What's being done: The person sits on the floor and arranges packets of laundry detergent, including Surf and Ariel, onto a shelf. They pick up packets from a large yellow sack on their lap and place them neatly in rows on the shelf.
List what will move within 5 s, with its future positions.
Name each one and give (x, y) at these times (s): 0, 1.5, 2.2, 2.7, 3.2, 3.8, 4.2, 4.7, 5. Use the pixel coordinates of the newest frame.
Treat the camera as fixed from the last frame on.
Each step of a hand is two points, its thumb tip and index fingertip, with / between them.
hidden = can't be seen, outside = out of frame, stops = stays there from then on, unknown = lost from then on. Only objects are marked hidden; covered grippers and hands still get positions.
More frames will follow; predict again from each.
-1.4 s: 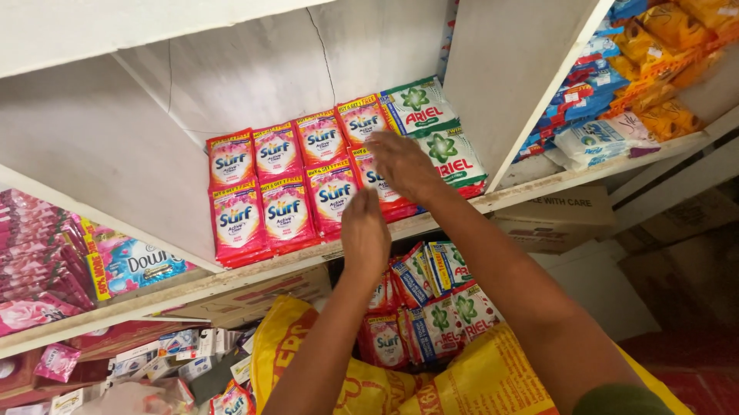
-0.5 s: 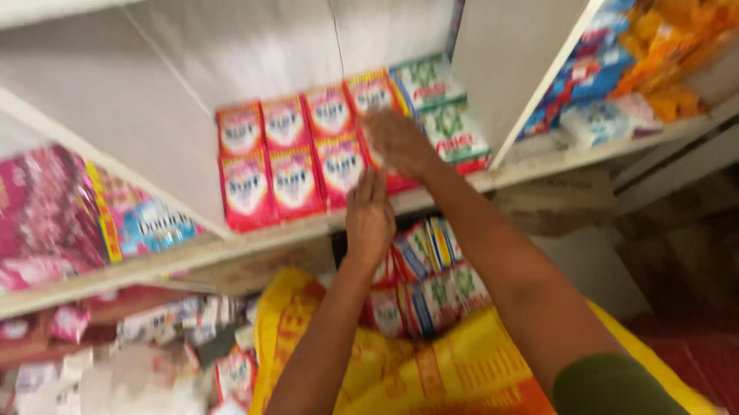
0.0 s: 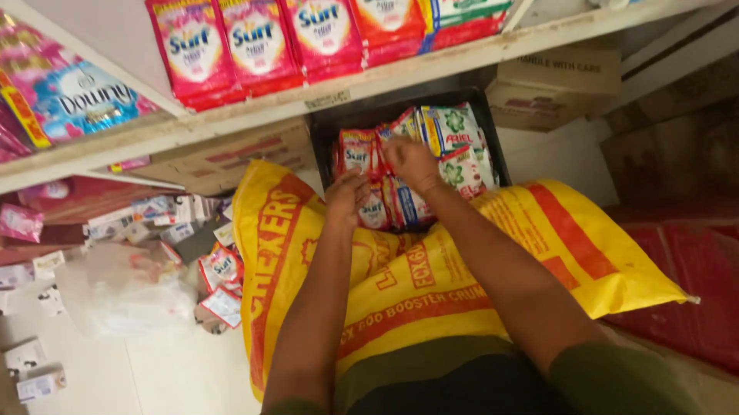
pink Surf detergent packet: (372, 210) (385, 181) (467, 211) (465, 219) (477, 246) (480, 263) (483, 309) (440, 269) (435, 266)
left hand: (359, 176)/(360, 169) (375, 180)/(377, 174) (400, 183)/(399, 168) (401, 177)/(399, 158) (384, 165)/(401, 154) (401, 193)/(407, 173) (391, 180)/(405, 176) (390, 153)/(391, 144) (382, 151)/(386, 142)
right hand: (389, 150)/(389, 148) (403, 206)/(404, 207) (446, 130)/(455, 119) (454, 138)/(455, 136) (449, 138)/(443, 139) (443, 132)/(437, 136) (430, 136)/(418, 136) (418, 157)/(416, 151) (410, 159)/(410, 160)

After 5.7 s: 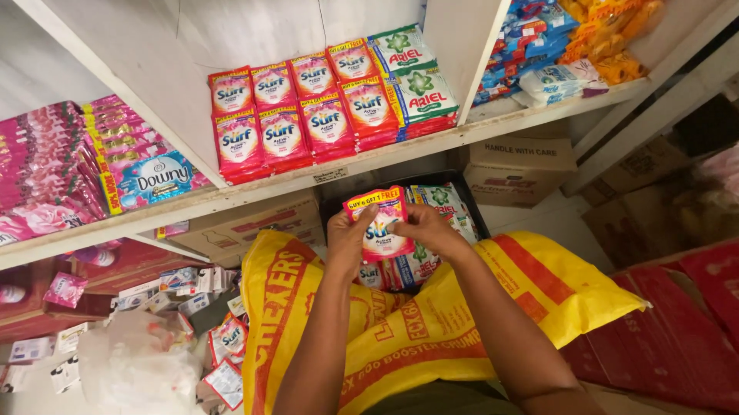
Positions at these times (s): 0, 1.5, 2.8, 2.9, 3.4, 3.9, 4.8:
pink Surf detergent packet: (380, 226) (387, 216) (316, 59) (314, 59) (311, 57) (310, 68) (310, 68)
left hand: (374, 206)/(379, 206) (378, 209)/(386, 206) (298, 61)/(297, 53) (298, 61)/(294, 50) (304, 65)/(303, 54) (325, 85)/(316, 61) (371, 213)/(374, 209)
right hand: (391, 227)/(384, 219) (404, 198)/(397, 192) (334, 37)/(334, 36) (332, 36)/(332, 36) (323, 37)/(320, 31) (313, 53)/(306, 35) (344, 145)/(343, 143)

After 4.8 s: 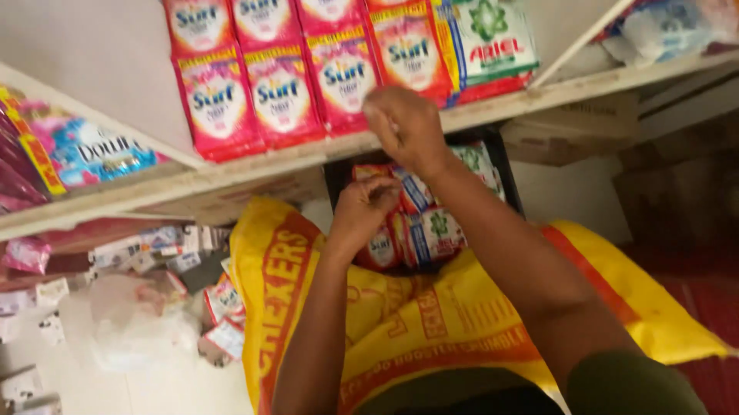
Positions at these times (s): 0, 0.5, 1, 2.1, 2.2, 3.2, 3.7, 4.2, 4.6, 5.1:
orange-red Surf detergent packet: (380, 247) (380, 247) (375, 228) (377, 182) (388, 194) (421, 199) (436, 197) (441, 201) (428, 195) (419, 214)
left hand: (394, 191)/(397, 183) (363, 225)/(369, 221) (364, 218)/(365, 212) (363, 185)/(366, 177) (379, 195)/(378, 183) (396, 182)/(405, 175) (412, 208)/(411, 192) (430, 227)/(429, 209) (408, 209)/(412, 197) (426, 226)/(427, 212)
right hand: (369, 106)/(367, 103) (378, 212)/(379, 211) (363, 192)/(363, 193) (402, 200)/(400, 192) (410, 189)/(405, 183) (472, 185)/(473, 178) (485, 188)/(481, 183) (485, 180)/(480, 172) (473, 193)/(465, 174) (453, 190)/(447, 186)

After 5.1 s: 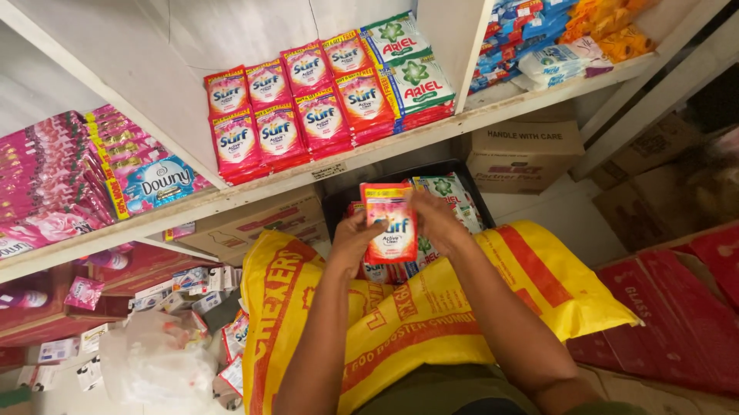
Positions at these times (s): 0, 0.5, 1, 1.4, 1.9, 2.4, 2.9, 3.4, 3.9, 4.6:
orange-red Surf detergent packet: (389, 224) (384, 226) (387, 234) (388, 235) (379, 225) (358, 163) (325, 104) stops
left hand: (390, 226)/(392, 218) (375, 214)/(375, 209) (372, 211)/(378, 213) (383, 223)/(382, 219) (373, 223)/(367, 209) (342, 164)/(345, 155) (304, 100)/(298, 84) (303, 105)/(297, 87) (343, 129)/(331, 110) (346, 136)/(335, 110)
right hand: (408, 197)/(405, 197) (395, 216)/(387, 212) (395, 213)/(389, 212) (402, 211)/(393, 210) (396, 238)/(388, 230) (381, 160)/(376, 160) (345, 94)/(346, 97) (346, 94)/(351, 96) (343, 89)/(348, 90) (344, 78)/(346, 78)

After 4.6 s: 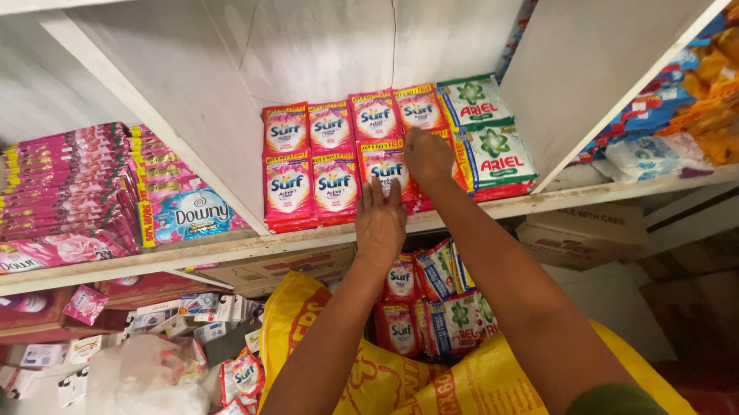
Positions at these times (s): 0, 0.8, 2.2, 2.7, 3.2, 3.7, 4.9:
left hand: (401, 210)/(394, 182) (400, 213)/(395, 185) (397, 204)/(388, 179) (416, 172)/(401, 144) (419, 177)/(402, 152) (421, 185)/(408, 157) (378, 273)/(389, 273)
right hand: (405, 146)/(406, 146) (398, 144)/(404, 142) (412, 216)/(409, 187) (465, 246)/(465, 241) (434, 185)/(435, 155) (433, 164)/(434, 139) (395, 280)/(402, 278)

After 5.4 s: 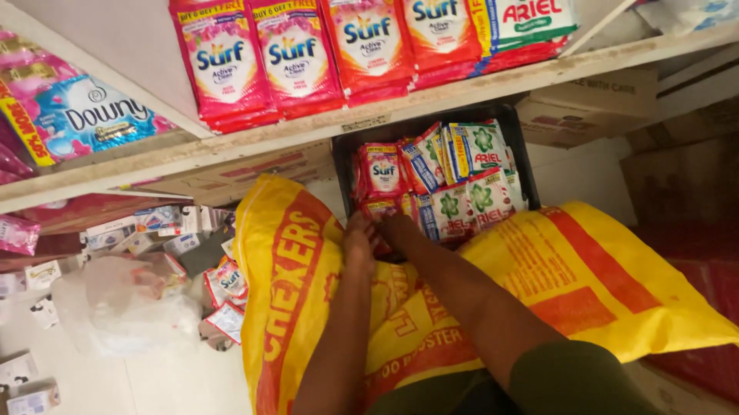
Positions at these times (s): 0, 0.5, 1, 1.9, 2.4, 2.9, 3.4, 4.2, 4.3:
orange-red Surf detergent packet: (380, 217) (374, 226) (426, 259) (458, 275) (434, 292) (434, 256) (431, 244) (444, 259) (452, 259)
left hand: (358, 220)/(360, 211) (357, 215)/(360, 209) (393, 215)/(420, 211) (414, 244)/(418, 222) (384, 219)/(396, 236) (410, 237)/(408, 227) (388, 222)/(392, 218) (414, 240)/(412, 219) (406, 241)/(410, 222)
right hand: (380, 227)/(384, 221) (389, 231)/(386, 227) (424, 240)/(412, 228) (479, 181)/(473, 193) (440, 214)/(438, 225) (452, 200)/(445, 207) (447, 203)/(449, 210) (477, 202)/(452, 202) (462, 205)/(451, 198)

